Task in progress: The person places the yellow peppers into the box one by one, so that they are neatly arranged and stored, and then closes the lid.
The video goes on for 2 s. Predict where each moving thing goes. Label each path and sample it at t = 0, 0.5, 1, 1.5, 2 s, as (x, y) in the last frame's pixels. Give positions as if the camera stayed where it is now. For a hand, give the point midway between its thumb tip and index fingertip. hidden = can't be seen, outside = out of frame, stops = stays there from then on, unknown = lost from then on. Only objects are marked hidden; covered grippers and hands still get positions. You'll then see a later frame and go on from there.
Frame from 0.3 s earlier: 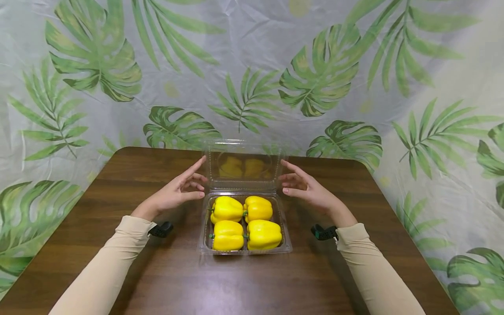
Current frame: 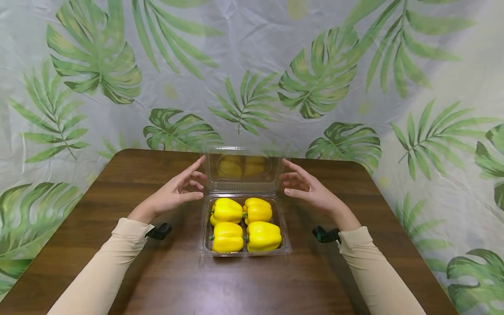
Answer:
clear plastic clamshell box: (245, 202) (245, 208) (245, 218) stops
left hand: (208, 176) (204, 189) (202, 206) (207, 219) (212, 221)
right hand: (287, 175) (292, 186) (295, 206) (293, 218) (289, 220)

